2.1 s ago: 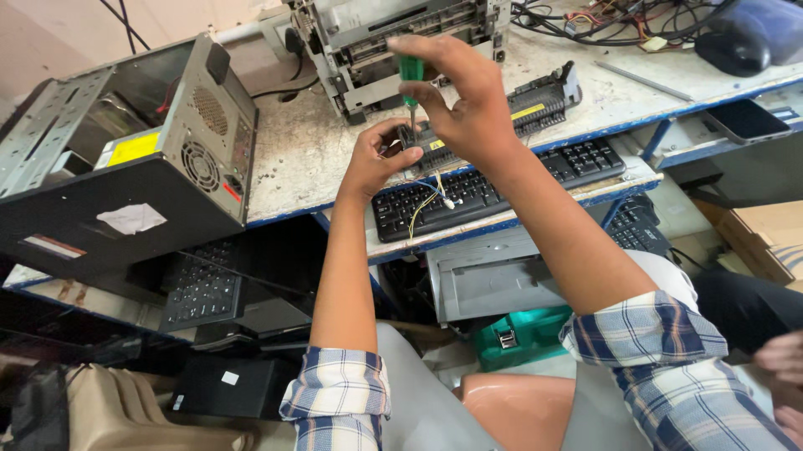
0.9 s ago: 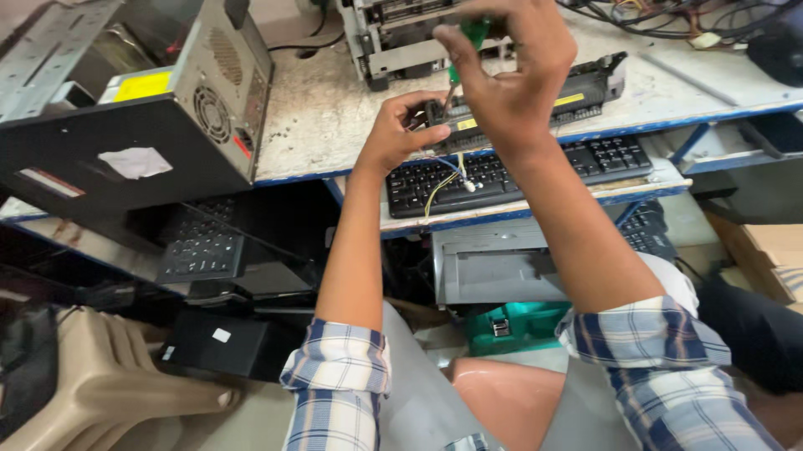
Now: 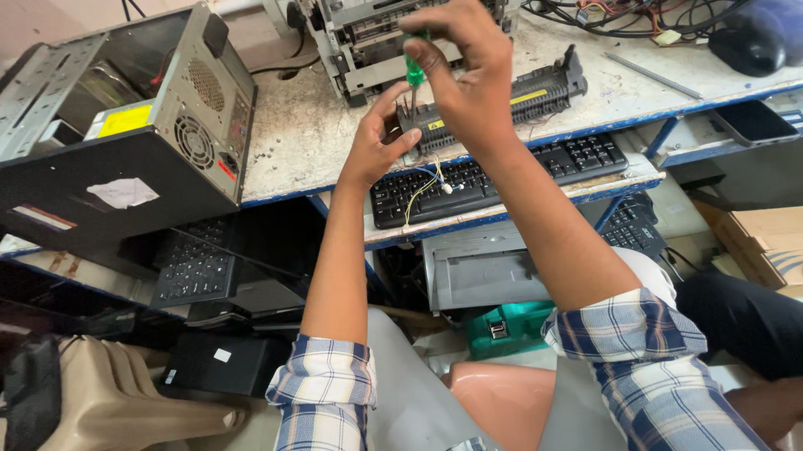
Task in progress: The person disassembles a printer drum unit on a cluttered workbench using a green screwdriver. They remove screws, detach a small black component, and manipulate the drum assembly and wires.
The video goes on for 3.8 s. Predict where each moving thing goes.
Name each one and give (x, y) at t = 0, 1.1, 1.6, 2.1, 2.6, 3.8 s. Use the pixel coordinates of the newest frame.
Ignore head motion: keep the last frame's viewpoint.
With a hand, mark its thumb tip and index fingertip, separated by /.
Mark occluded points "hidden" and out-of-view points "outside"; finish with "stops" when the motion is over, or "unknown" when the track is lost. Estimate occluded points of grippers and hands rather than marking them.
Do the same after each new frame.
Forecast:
green-handled screwdriver: (414, 75) (430, 30) (435, 41) (462, 34) (446, 33) (446, 27)
black plastic cover with yellow label: (512, 105) (527, 100) (533, 101) stops
printer drum roller unit with wires: (512, 93) (526, 88) (530, 90) (539, 86) stops
left hand: (420, 136)/(412, 93) (431, 117)/(437, 101) (422, 103)/(439, 95) (440, 88)/(448, 72) (445, 85)/(434, 75) (434, 91)/(432, 76)
right hand: (405, 44)/(407, 23) (420, 13)/outside outside outside (427, 11)/outside (424, 18)/outside

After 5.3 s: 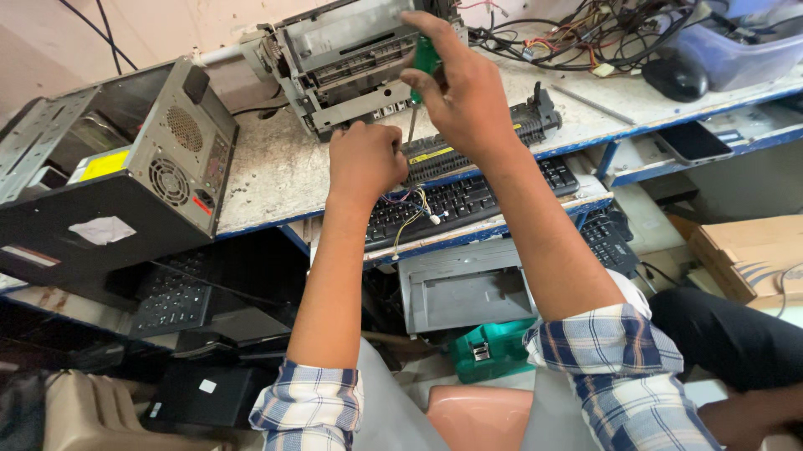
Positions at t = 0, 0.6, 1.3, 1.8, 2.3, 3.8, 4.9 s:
green-handled screwdriver: (418, 90) (606, 83) (537, 111) (543, 125) hidden (509, 137) (509, 137)
black plastic cover with yellow label: (457, 149) (469, 143) (469, 143) (469, 143) (465, 142) (434, 145) (436, 167)
printer drum roller unit with wires: (449, 142) (467, 130) (467, 130) (467, 130) (463, 130) (433, 125) (436, 132)
left hand: (395, 155)/(393, 153) (390, 146)/(388, 141) (307, 160)/(303, 157) (284, 175)/(271, 158) (335, 158)/(316, 145) (346, 158)/(352, 146) (354, 155)/(356, 146)
right hand: (406, 75)/(410, 15) (632, 67)/(662, 69) (572, 111)/(592, 96) (567, 121)/(571, 112) (543, 100)/(544, 87) (508, 137)/(522, 117) (511, 185)/(506, 158)

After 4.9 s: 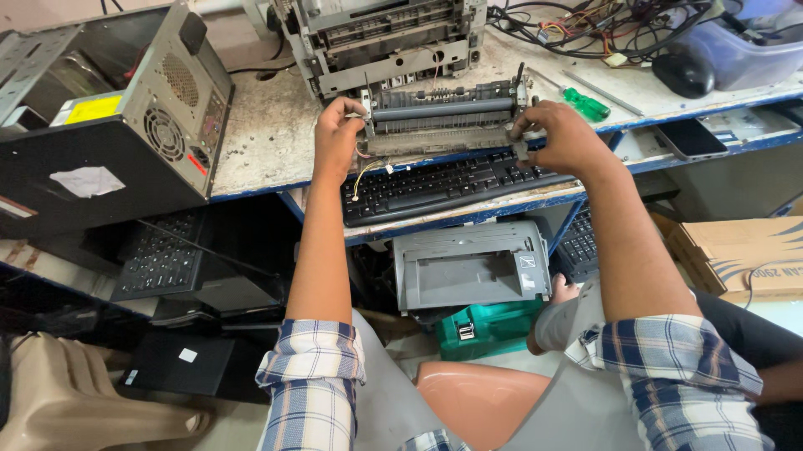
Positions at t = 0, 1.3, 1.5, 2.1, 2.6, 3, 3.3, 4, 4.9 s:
black plastic cover with yellow label: (444, 143) (445, 138) (449, 127) (483, 63) (585, 15) (621, 9) (643, 4) (619, 38) (590, 35)
left hand: (360, 123)/(364, 114) (361, 121)/(365, 115) (360, 120)/(365, 115) (354, 107)/(366, 113) (353, 103)/(364, 111) (353, 104)/(360, 112) (354, 106)/(361, 112) stops
right hand: (521, 166)/(518, 137) (514, 153)/(515, 131) (523, 131)/(519, 118) (573, 72)/(575, 72) (649, 60)/(652, 61) (670, 63)/(665, 65) (678, 62)/(660, 76) (624, 89)/(691, 62) (561, 107)/(578, 91)

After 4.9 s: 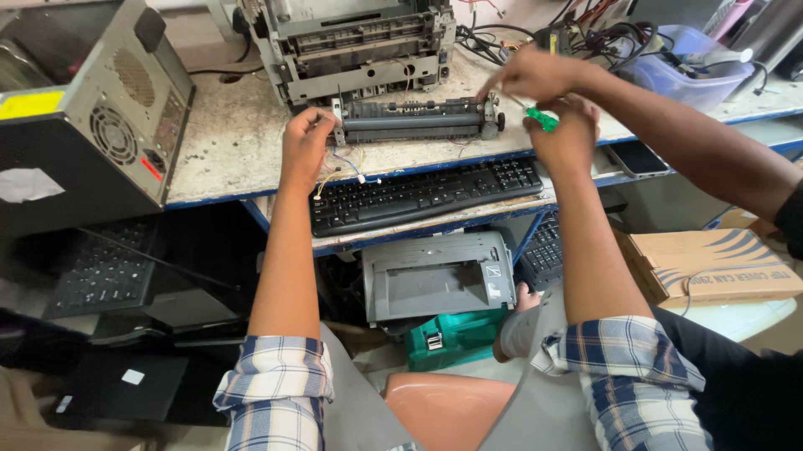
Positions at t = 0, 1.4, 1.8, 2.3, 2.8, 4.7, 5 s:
right hand: (528, 121)/(543, 106) (495, 137)/(506, 100) (492, 142)/(508, 105) stops

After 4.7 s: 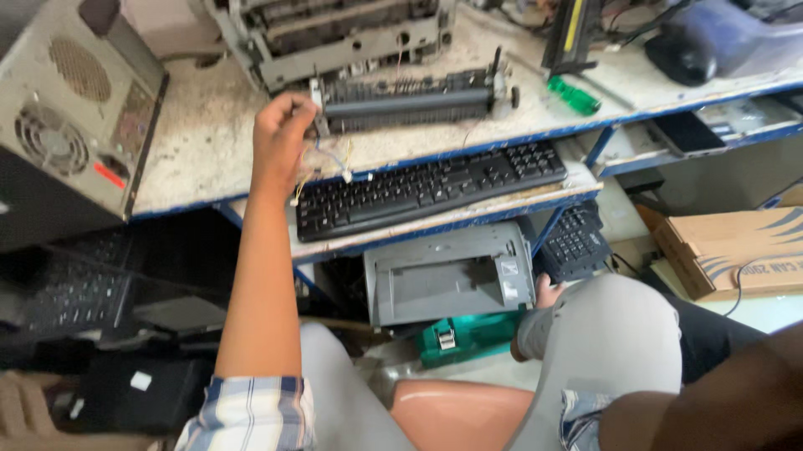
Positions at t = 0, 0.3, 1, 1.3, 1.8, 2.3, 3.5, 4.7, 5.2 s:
left hand: (309, 106)/(314, 110) (310, 109)/(312, 110) (308, 112)/(309, 112) (308, 111)/(309, 113) (313, 112)/(294, 95) (311, 108)/(304, 111) stops

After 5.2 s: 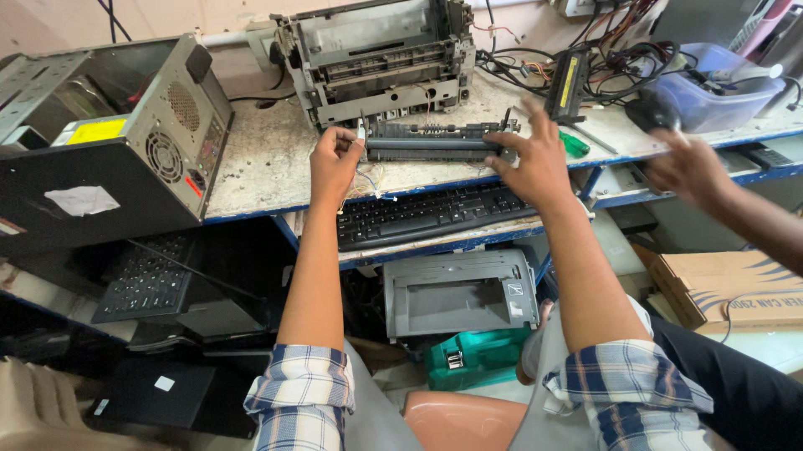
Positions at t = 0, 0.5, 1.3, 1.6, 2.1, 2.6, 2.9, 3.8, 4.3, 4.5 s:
left hand: (362, 142)/(355, 141) (362, 146)/(356, 126) (363, 173)/(351, 151) (362, 172)/(350, 151) (362, 172)/(351, 150) (360, 156)/(356, 132) (359, 150)/(357, 136) stops
right hand: (491, 164)/(492, 130) (508, 147)/(527, 125) (510, 178)/(518, 138) (509, 175)/(518, 140) (510, 174)/(519, 142) (508, 164)/(523, 130) (523, 173)/(528, 137) (534, 197)/(525, 173) (529, 188)/(524, 155) (528, 190)/(524, 153)

